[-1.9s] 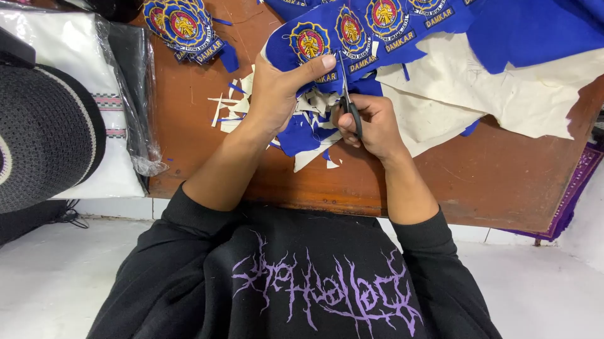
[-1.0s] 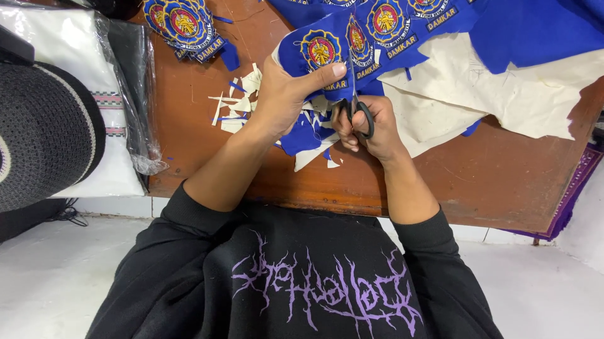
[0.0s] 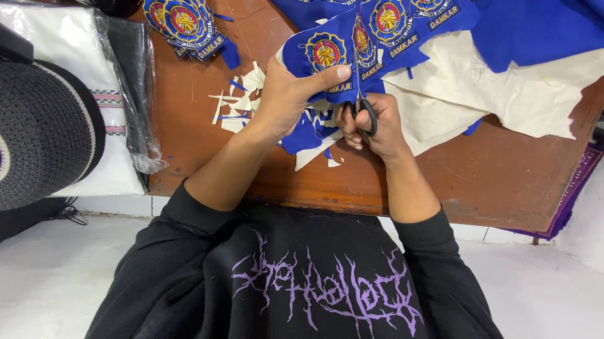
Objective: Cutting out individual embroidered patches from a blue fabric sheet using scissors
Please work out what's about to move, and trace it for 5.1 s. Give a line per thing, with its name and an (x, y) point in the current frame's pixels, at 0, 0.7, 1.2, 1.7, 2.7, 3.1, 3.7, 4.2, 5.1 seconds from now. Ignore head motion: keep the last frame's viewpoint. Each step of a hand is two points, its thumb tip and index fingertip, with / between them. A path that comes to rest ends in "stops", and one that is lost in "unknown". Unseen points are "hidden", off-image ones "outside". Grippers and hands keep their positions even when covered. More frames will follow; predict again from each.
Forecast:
black-handled scissors: (360, 99) (354, 98) (357, 99) (360, 101) (352, 100) (357, 104) (366, 109) (369, 105) (394, 80)
square blue embroidered patch piece: (324, 56) (316, 59) (319, 60) (322, 68) (312, 70) (322, 82) (329, 96) (329, 101) (324, 68)
blue fabric strip with patches: (392, 25) (392, 27) (391, 29) (392, 30) (392, 31) (399, 28) (404, 27) (406, 24) (423, 8)
left hand: (347, 70)/(336, 43) (337, 55)/(333, 46) (338, 60)/(336, 54) (343, 66)/(338, 60) (332, 55)/(323, 68) (341, 68)/(334, 68) (347, 82)/(344, 79) (353, 86)/(350, 81) (314, 49)/(327, 65)
right hand: (357, 118)/(350, 129) (349, 116)/(353, 130) (351, 118)/(351, 129) (354, 118)/(349, 125) (344, 118)/(356, 126) (345, 120)/(349, 127) (363, 128)/(364, 132) (367, 126)/(369, 131) (393, 103)/(363, 115)

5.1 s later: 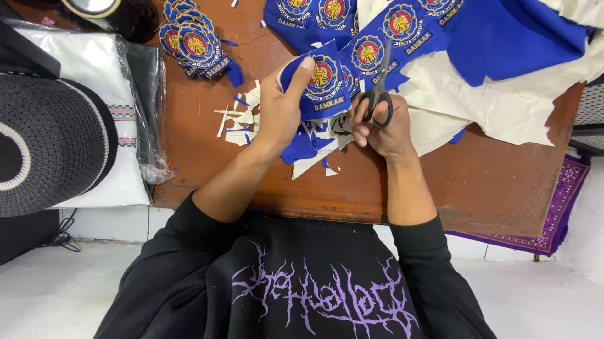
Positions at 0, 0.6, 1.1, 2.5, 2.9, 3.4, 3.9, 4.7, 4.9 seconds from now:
black-handled scissors: (380, 89) (390, 91) (400, 92) (393, 96) (394, 96) (406, 99) (396, 103) (347, 124) (336, 125)
square blue embroidered patch piece: (319, 78) (335, 89) (352, 67) (339, 74) (354, 86) (354, 88) (344, 82) (296, 64) (294, 60)
left hand: (309, 61)/(321, 76) (314, 61)/(336, 68) (352, 92)/(341, 79) (354, 98)/(349, 99) (366, 114)/(362, 117) (363, 115)/(356, 121) (359, 110)/(354, 115) (324, 81)/(320, 82) (319, 78)/(313, 81)
right hand: (380, 107)/(355, 121) (358, 102)/(361, 105) (371, 93)/(375, 92) (358, 101)/(364, 100) (368, 95)/(378, 100) (378, 100)/(376, 111) (367, 109)/(368, 111) (340, 130)/(332, 150) (325, 133)/(329, 148)

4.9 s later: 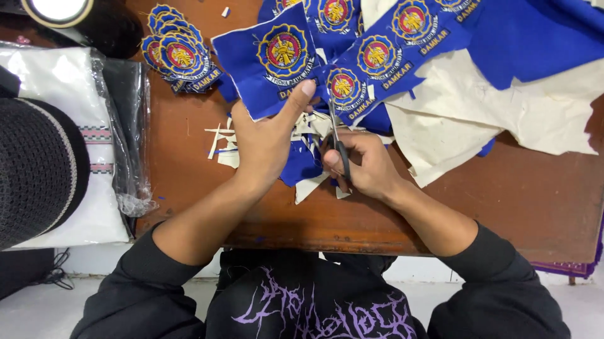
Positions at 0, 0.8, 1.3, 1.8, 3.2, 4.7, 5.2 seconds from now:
black-handled scissors: (336, 139) (333, 149) (331, 148) (335, 148) (330, 148) (332, 152) (335, 153)
square blue embroidered patch piece: (275, 57) (274, 63) (277, 67) (297, 75) (289, 84) (285, 86) (287, 93)
left hand: (309, 80)/(302, 84) (319, 91)/(299, 73) (324, 96)/(309, 85) (331, 105)/(320, 114) (326, 113)/(318, 124) (323, 116)/(309, 89) (327, 121)/(324, 132)
right hand: (322, 149)/(329, 167) (313, 167)/(327, 172) (312, 164)/(325, 173) (317, 165)/(314, 166) (311, 167)/(310, 167) (320, 181)/(314, 180) (324, 181)/(317, 179)

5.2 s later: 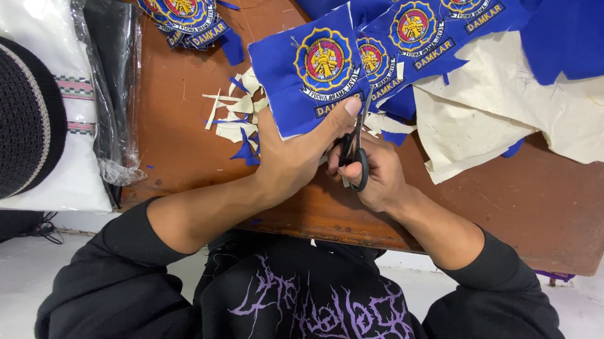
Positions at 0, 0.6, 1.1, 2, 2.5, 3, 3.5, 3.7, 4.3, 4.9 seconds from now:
left hand: (356, 104)/(349, 116) (354, 104)/(346, 127) (355, 102)/(347, 116) (357, 111)/(348, 120) (351, 109)/(340, 85) (345, 92)/(337, 86) (350, 102)/(342, 107) (352, 98)/(343, 110) stops

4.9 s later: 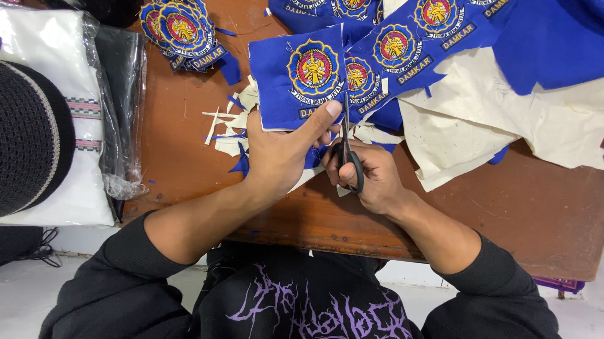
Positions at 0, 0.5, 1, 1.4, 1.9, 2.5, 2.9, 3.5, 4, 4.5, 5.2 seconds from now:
square blue embroidered patch piece: (304, 75) (305, 78) (305, 78) (308, 81) (310, 84) (308, 82) (308, 81) (320, 70) (331, 63) (330, 65) (343, 58)
left hand: (336, 107)/(331, 117) (339, 109)/(331, 124) (339, 107)/(334, 123) (342, 112)/(337, 127) (342, 113)/(337, 129) (342, 113)/(336, 129) (341, 113)/(337, 127) (330, 110)/(326, 121) (320, 98)/(322, 112) (316, 89)/(317, 94) (338, 106)/(333, 113)

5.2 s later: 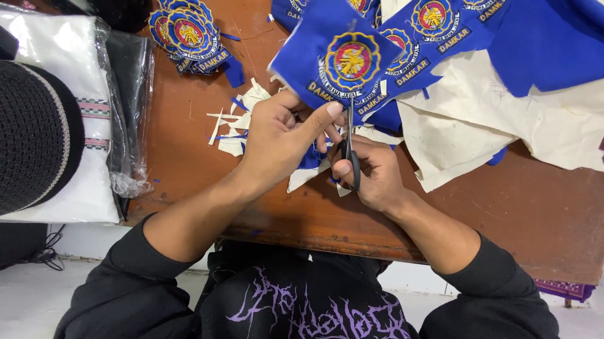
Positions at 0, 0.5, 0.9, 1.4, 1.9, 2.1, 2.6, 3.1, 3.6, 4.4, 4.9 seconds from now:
black-handled scissors: (348, 142) (341, 148) (347, 148) (344, 154) (349, 151) stops
square blue embroidered patch piece: (342, 59) (342, 70) (335, 80) (348, 71) (347, 70) (352, 72) (364, 74) (355, 75) (353, 81) (357, 82) (361, 93)
left hand: (337, 105)/(332, 112) (329, 91)/(335, 85) (333, 98)/(332, 96) (328, 101)/(333, 78) (330, 106)/(336, 76) (333, 109)/(334, 89) (328, 103)/(318, 93) (334, 105)/(332, 100) (333, 111)/(346, 85) (334, 111)/(344, 94) (340, 121)/(346, 110)
right hand: (333, 161)/(337, 179) (330, 170)/(335, 185) (340, 172)/(336, 192) (338, 176)/(344, 194) (343, 171)/(345, 192) (344, 172)/(345, 193) (345, 169)/(349, 191) (346, 170)/(347, 189) (345, 175)/(345, 192) (347, 179)/(347, 193) (356, 181)/(341, 190)

